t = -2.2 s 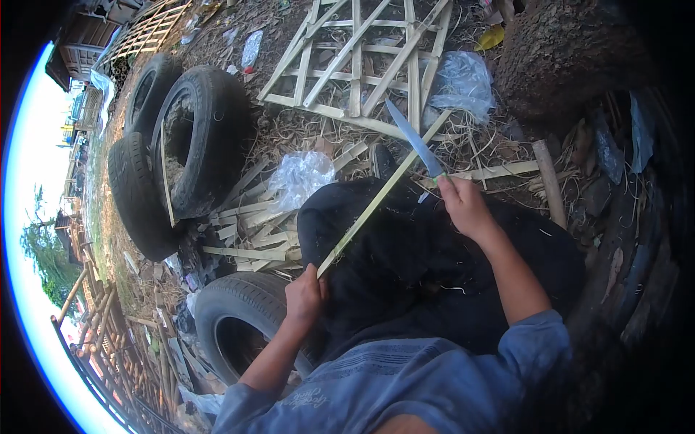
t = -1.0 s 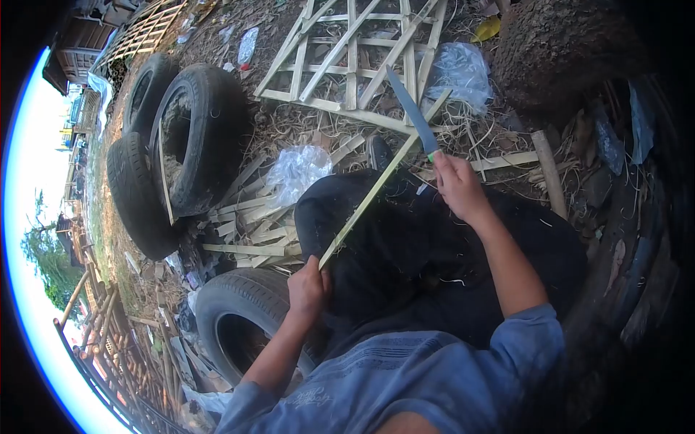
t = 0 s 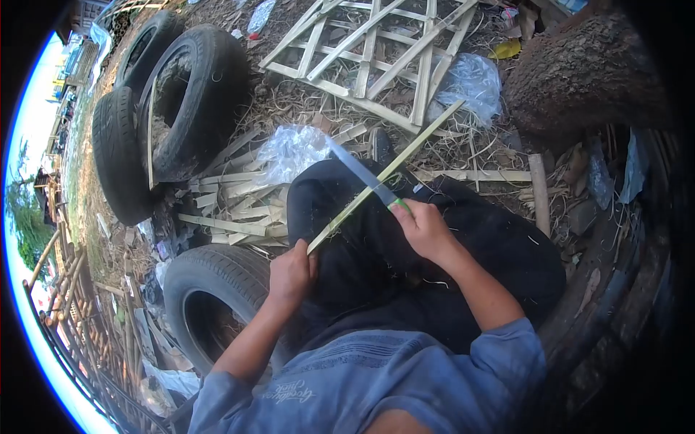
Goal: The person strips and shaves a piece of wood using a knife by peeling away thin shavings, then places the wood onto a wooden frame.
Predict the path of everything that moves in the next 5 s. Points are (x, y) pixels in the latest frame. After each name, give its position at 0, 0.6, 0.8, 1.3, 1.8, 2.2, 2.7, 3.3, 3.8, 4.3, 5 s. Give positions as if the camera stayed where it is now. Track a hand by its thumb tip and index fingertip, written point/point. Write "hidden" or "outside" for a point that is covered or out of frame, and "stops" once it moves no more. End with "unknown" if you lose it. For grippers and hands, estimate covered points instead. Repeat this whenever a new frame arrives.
long thin bamboo strip: (372, 186) (357, 202) (355, 202) (354, 204) (359, 200) (360, 199) (359, 202) (360, 203) (358, 205) (358, 203) (368, 187)
green-handled knife: (376, 184) (416, 153) (394, 171) (390, 177) (401, 163) (380, 183) (381, 181) (370, 196) (363, 203) (356, 204) (374, 196)
left hand: (313, 251)/(305, 253) (312, 254)/(301, 256) (311, 253)/(301, 256) (314, 253)/(303, 256) (315, 253)/(304, 255) (316, 255)/(305, 256) (315, 254)/(304, 256) (316, 257)/(305, 256) (316, 257)/(304, 257) (315, 257)/(305, 258) (329, 236)/(313, 240)
right hand: (395, 203)/(401, 217) (422, 176)/(425, 202) (404, 192)/(410, 216) (398, 201)/(402, 225) (409, 190)/(412, 217) (392, 205)/(400, 224) (394, 204)/(400, 225) (387, 214)/(396, 232) (378, 223)/(390, 232) (373, 223)/(383, 233) (396, 215)/(400, 225)

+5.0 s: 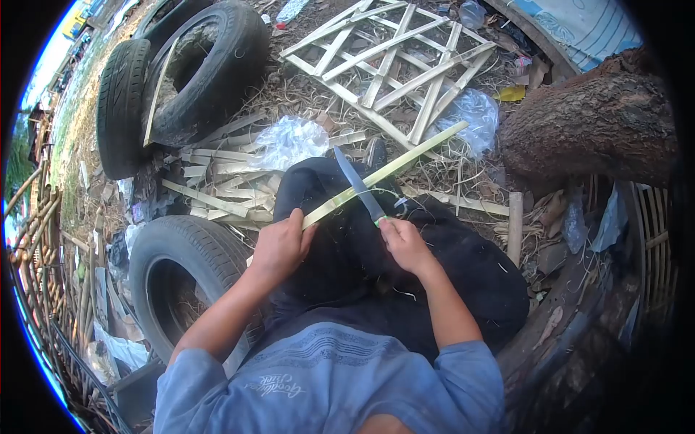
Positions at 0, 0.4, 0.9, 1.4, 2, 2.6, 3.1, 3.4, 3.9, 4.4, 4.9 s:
long thin bamboo strip: (362, 187) (360, 186) (353, 191) (345, 193) (349, 194) (351, 192) (351, 193) (350, 191) (349, 192) (350, 192) (356, 155)
green-handled knife: (365, 196) (387, 186) (354, 206) (372, 189) (345, 209) (368, 194) (346, 212) (348, 210) (346, 212) (349, 213) (399, 194)
left hand: (316, 224)/(300, 225) (314, 224)/(299, 224) (311, 227)/(295, 225) (306, 241)/(280, 244) (307, 240)/(283, 240) (309, 239)/(285, 239) (309, 240)/(286, 241) (309, 239)/(288, 241) (310, 238)/(287, 242) (309, 240)/(287, 242) (311, 219)/(308, 245)
right hand: (383, 216)/(383, 229) (390, 208)/(385, 231) (367, 223)/(376, 233) (378, 215)/(380, 229) (358, 226)/(369, 241) (373, 217)/(376, 238) (365, 226)/(372, 242) (362, 230)/(373, 246) (362, 225)/(375, 248) (361, 234)/(370, 254) (366, 245)/(382, 248)

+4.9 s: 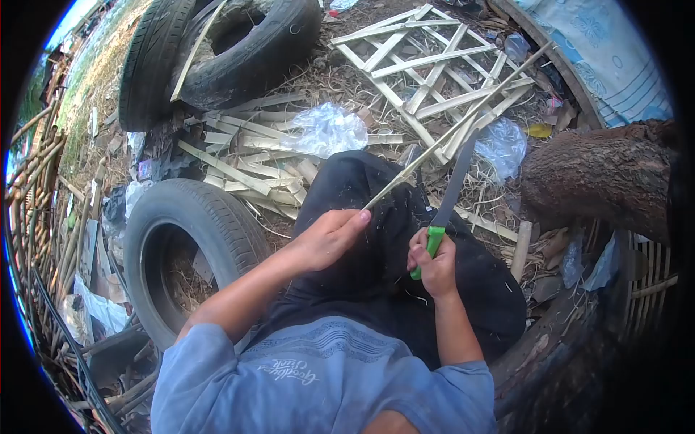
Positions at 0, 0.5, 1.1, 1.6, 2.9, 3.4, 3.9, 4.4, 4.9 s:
long thin bamboo strip: (421, 158) (477, 183) (405, 191) (374, 203) stops
green-handled knife: (448, 203) (501, 217) (458, 211) (614, 236) (445, 178) (443, 175) (442, 174) (431, 175) (407, 193)
left hand: (366, 210)/(353, 236) (437, 246)/(443, 268) (366, 198)/(393, 162) (332, 222)/(317, 217) (340, 223)/(328, 228) stops
right hand: (411, 245)/(421, 250) (446, 250)/(465, 255) (423, 265)/(432, 258) (575, 248)/(573, 251) (454, 196)/(440, 218) (451, 197)/(438, 216) (452, 194)/(440, 217) (443, 194)/(431, 216) (423, 211)/(413, 232)

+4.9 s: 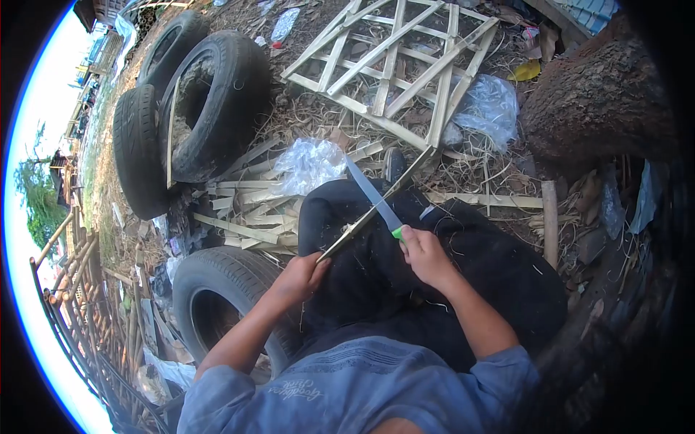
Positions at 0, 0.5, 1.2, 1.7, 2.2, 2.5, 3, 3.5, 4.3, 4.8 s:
green-handled knife: (384, 210) (380, 213) (372, 227) (400, 200) (404, 189) (395, 193) (379, 212) (410, 187) (381, 222) (377, 224)
right hand: (405, 225)/(405, 248) (400, 230)/(402, 252) (394, 239)/(402, 261) (421, 220)/(423, 237) (417, 207)/(424, 221) (412, 209)/(412, 217) (400, 225)/(403, 238) (426, 204)/(424, 220) (396, 233)/(407, 245) (395, 237)/(406, 244)

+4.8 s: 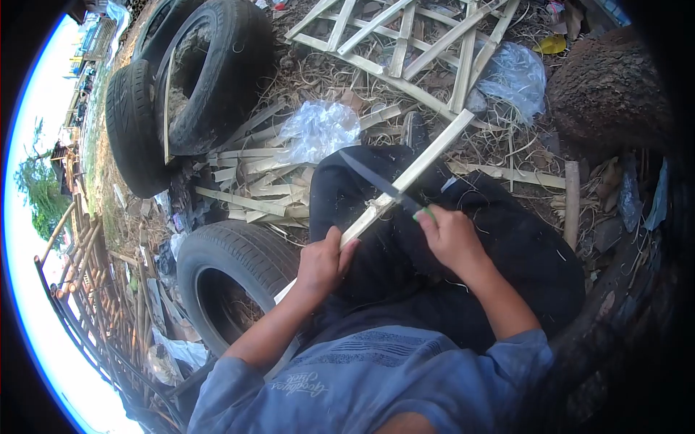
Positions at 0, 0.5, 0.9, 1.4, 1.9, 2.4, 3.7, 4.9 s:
long thin bamboo strip: (380, 204) (380, 202) (381, 207) (386, 200) (381, 192) (377, 190) (379, 188) (372, 194)
green-handled knife: (399, 197) (396, 215) (436, 163) (396, 191) (480, 110) (415, 151) (464, 113) (425, 171)
left hand: (355, 241)/(337, 244) (353, 240)/(336, 245) (354, 244)/(337, 255) (352, 241)/(337, 263) (343, 231)/(327, 259) (344, 227)/(333, 257) (350, 229)/(337, 255) (339, 245)/(333, 252)
right hand: (420, 212)/(430, 220) (423, 218)/(428, 228) (454, 186)/(453, 201) (417, 207)/(434, 207) (489, 132)/(497, 144) (431, 167)/(454, 176) (483, 138)/(495, 151) (438, 200)/(450, 209)

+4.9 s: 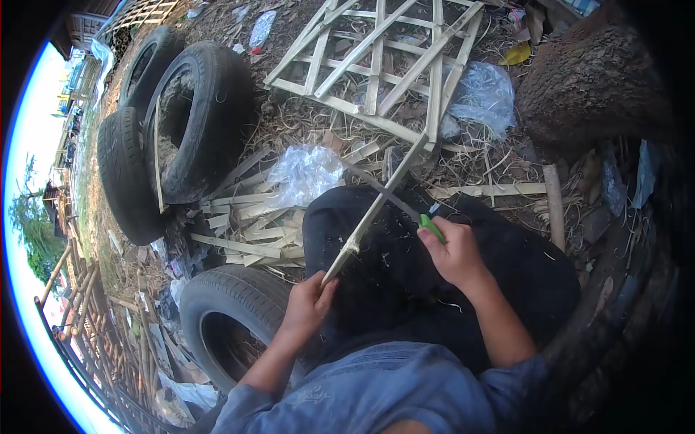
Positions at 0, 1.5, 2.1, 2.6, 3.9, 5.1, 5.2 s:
long thin bamboo strip: (359, 231) (368, 228) (362, 230) (367, 227) (366, 227) (372, 226) (373, 224)
green-handled knife: (404, 206) (372, 226) (474, 115) (368, 225) (383, 211) (439, 169) (440, 169)
left hand: (335, 281)/(330, 288) (341, 277)/(331, 282) (337, 274)/(332, 280) (342, 275)/(333, 277) stops
right hand: (419, 231)/(432, 237) (393, 237)/(418, 231) (475, 119)/(477, 135) (387, 237)/(412, 232) (406, 211)/(431, 210) (451, 199)/(452, 202) (453, 197)/(453, 203)

